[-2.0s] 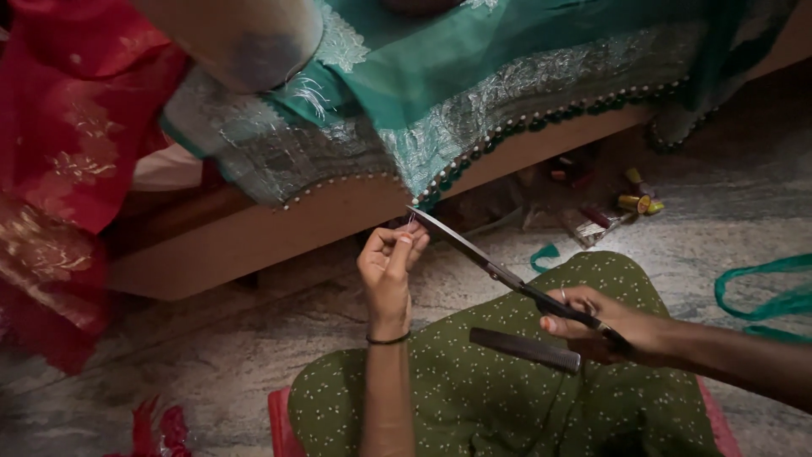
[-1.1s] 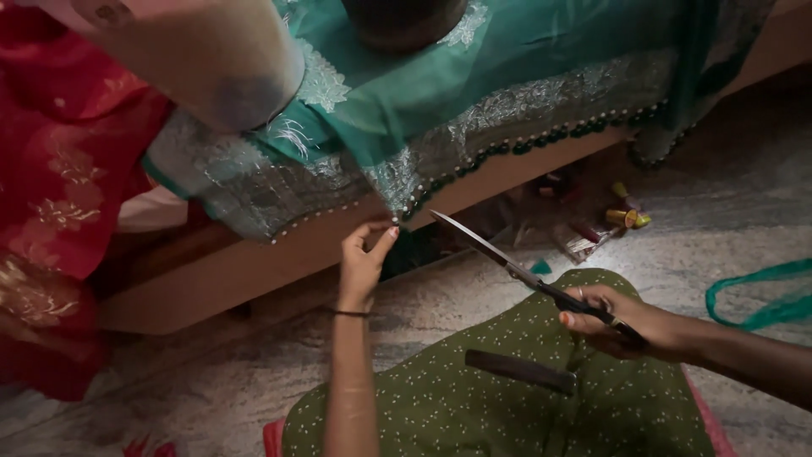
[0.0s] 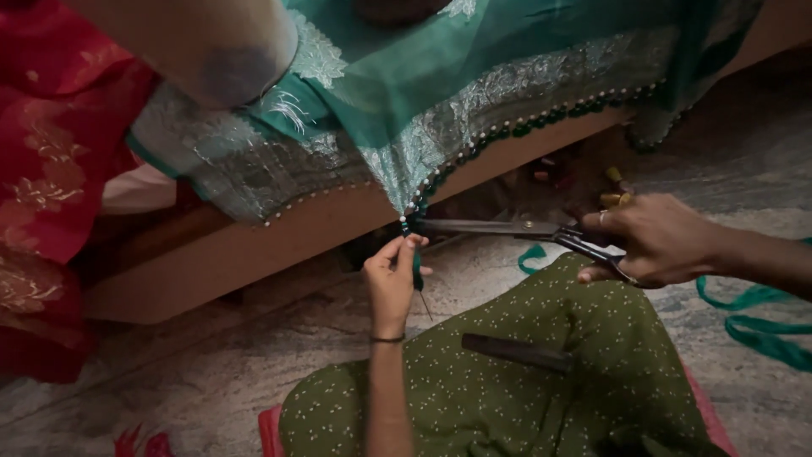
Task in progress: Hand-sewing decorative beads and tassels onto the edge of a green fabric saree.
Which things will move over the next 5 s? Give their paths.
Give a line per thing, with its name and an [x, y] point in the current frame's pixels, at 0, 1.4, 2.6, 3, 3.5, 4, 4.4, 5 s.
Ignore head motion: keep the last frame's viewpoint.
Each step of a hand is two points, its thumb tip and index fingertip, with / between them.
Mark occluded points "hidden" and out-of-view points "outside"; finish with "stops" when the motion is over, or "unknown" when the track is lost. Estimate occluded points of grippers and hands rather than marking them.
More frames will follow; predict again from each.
black-handled tailor scissors: [546, 231] [496, 231] [523, 400] stops
green silk thread bundle on a needle: [417, 270] [418, 267] [427, 282] [462, 311] [539, 345] stops
green saree with silver beaded border: [454, 76] [450, 78] [420, 100] [420, 100] [420, 100] [417, 81] [404, 86] [446, 77]
left hand: [411, 239]/[422, 237] [411, 239]/[421, 256] [409, 265]/[421, 262] [382, 257]/[386, 251] [342, 223]/[366, 215] [344, 218]/[375, 207] [397, 201]/[393, 208] [416, 188]/[411, 173]
right hand: [584, 285]/[601, 249] [525, 280]/[575, 248] [458, 324]/[455, 295] [506, 341]/[504, 335] [576, 281]/[582, 272] [624, 89]/[614, 83] [696, 65]/[681, 59] [597, 243]/[587, 242]

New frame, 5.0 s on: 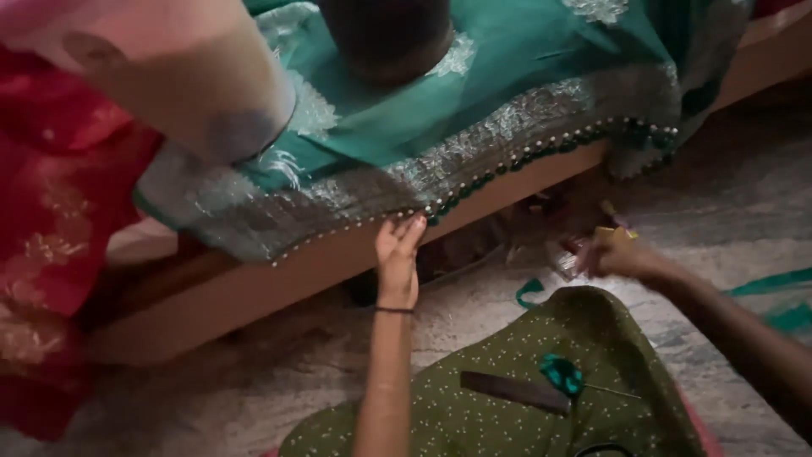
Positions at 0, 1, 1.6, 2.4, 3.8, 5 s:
green silk thread bundle on a needle: [562, 374] [573, 368] [481, 297] [579, 323] [577, 315] [577, 315]
left hand: [418, 221]/[413, 206] [410, 221]/[413, 215] [405, 220]/[408, 216] [375, 243]/[389, 231] [491, 265]/[491, 261] [414, 264]/[439, 241]
right hand: [594, 270]/[584, 269] [605, 380]/[615, 387] [479, 274]/[475, 269] [590, 315]/[590, 302] [527, 263]/[492, 257] [574, 253]/[533, 262]

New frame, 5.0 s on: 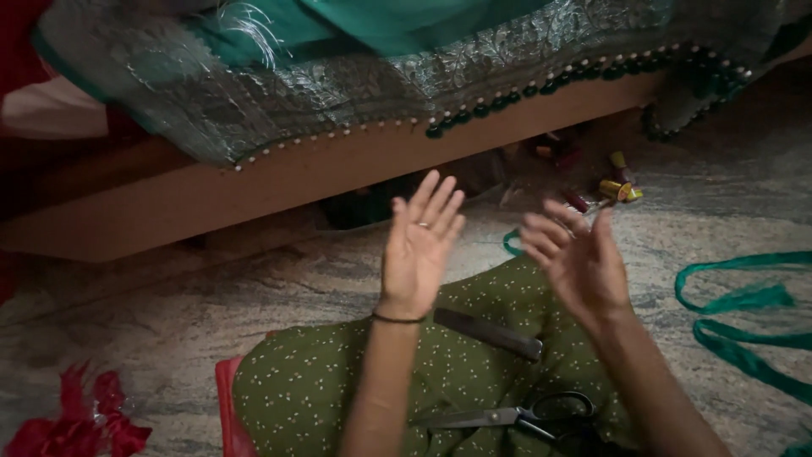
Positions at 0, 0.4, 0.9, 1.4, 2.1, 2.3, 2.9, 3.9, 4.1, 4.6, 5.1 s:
green silk thread bundle on a needle: [582, 283] [582, 283] [571, 280] [465, 239] hidden hidden hidden hidden hidden hidden [384, 215]
green saree with silver beaded border: [444, 28] [444, 28] [442, 9] [446, 19] [443, 45] [440, 45] [442, 50] [450, 24] [451, 18] [453, 29] [456, 19]
left hand: [404, 202]/[438, 178] [380, 187]/[393, 192] [394, 141]/[398, 128] [400, 151]/[404, 147] [407, 201]/[404, 201] [405, 203]/[404, 205] [403, 206]/[400, 207] [407, 204]/[416, 184] [396, 199]/[406, 195] [391, 186]/[404, 180] [385, 197]/[402, 180]
right hand: [595, 213]/[543, 217] [574, 292]/[589, 322] [543, 314]/[533, 305] [462, 218]/[456, 202] [426, 189]/[420, 183] [423, 190]/[417, 184] [420, 192]/[413, 188] [422, 198]/[416, 189] [399, 180]/[395, 167] [397, 169]/[387, 164] [393, 145]/[389, 135]

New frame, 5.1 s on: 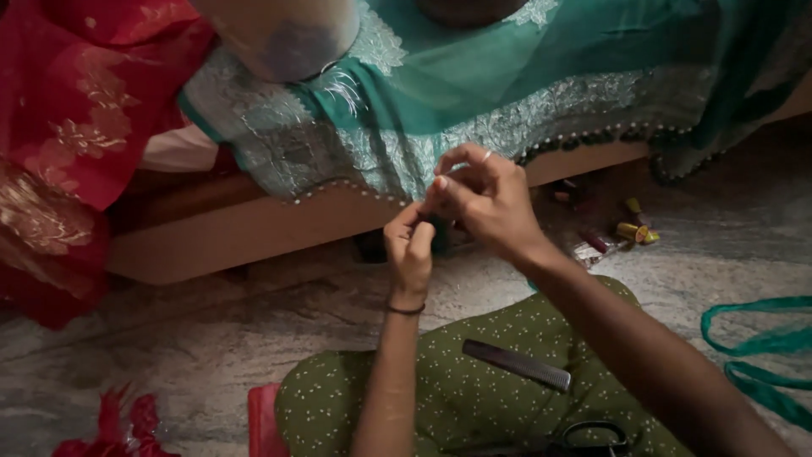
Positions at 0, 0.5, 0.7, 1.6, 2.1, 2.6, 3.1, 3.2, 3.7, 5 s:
green silk thread bundle on a needle: [438, 231] [442, 216] [432, 210] [434, 241] [430, 238] [430, 234] [439, 231] [439, 231] [448, 221] [440, 251]
green saree with silver beaded border: [488, 81] [486, 84] [486, 83] [478, 95] [480, 90] [479, 89] [481, 90] [484, 91] [488, 82] [482, 93]
left hand: [428, 222]/[443, 208] [430, 207]/[447, 206] [427, 210]/[446, 212] [424, 230]/[419, 225] [423, 236]/[414, 240] [428, 242]/[419, 246] [424, 225]/[443, 222] [428, 221]/[448, 219] [427, 223]/[432, 224] [428, 245]/[442, 235]
right hand: [441, 178]/[438, 170] [441, 160]/[441, 151] [440, 147]/[441, 141] [448, 309]/[439, 297] [437, 219]/[435, 223] [438, 221]/[430, 222] [442, 240]/[432, 252] [445, 239]/[433, 248] [490, 236]/[485, 253] [485, 300]/[470, 274]

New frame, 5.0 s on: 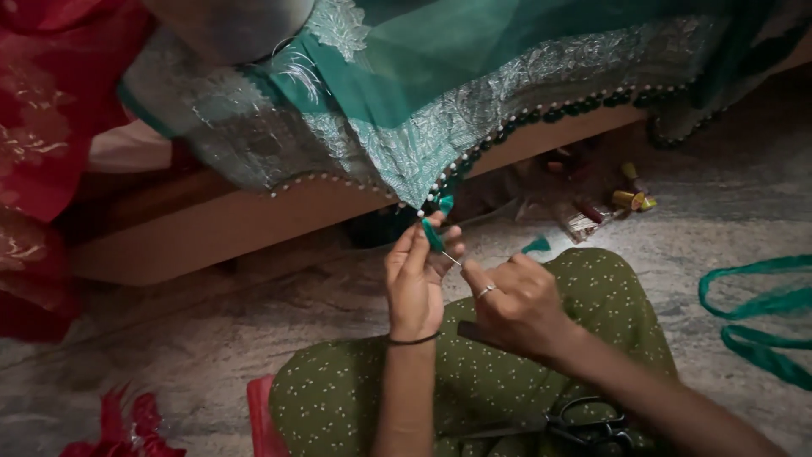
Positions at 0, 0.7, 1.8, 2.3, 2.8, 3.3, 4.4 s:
dark comb: [510, 344] [510, 344] [512, 349] [510, 202] [474, 213] [476, 200] [521, 246]
green silk thread bundle on a needle: [433, 236] [431, 228] [433, 224] [430, 228] [435, 223] stops
left hand: [420, 230]/[434, 218] [426, 239]/[430, 223] [423, 214]/[438, 208] [418, 210]/[434, 210] [423, 205]/[443, 198] [420, 204]/[436, 197] [419, 208]/[434, 208]
right hand: [482, 286]/[465, 259] [428, 213]/[417, 215] [509, 350]/[505, 334] [496, 227]/[498, 210] [451, 209]/[453, 198] [460, 209]/[469, 193] [486, 232]/[480, 220]

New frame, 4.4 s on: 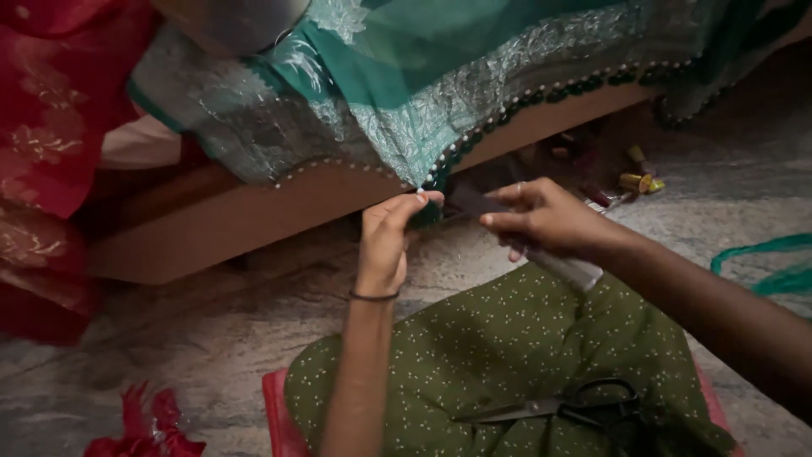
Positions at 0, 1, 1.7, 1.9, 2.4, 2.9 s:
dark comb: [523, 236] [513, 278] [502, 334] stops
left hand: [418, 199]/[434, 199] [424, 213]/[438, 210] [406, 235]/[406, 215] [421, 214]/[437, 212] [414, 223]/[417, 203] [423, 211]/[431, 210]
right hand: [487, 222]/[481, 210] [492, 283]/[483, 277] [426, 224]/[418, 231] [431, 227]/[417, 228] [428, 215]/[420, 224] [440, 227]/[428, 209]

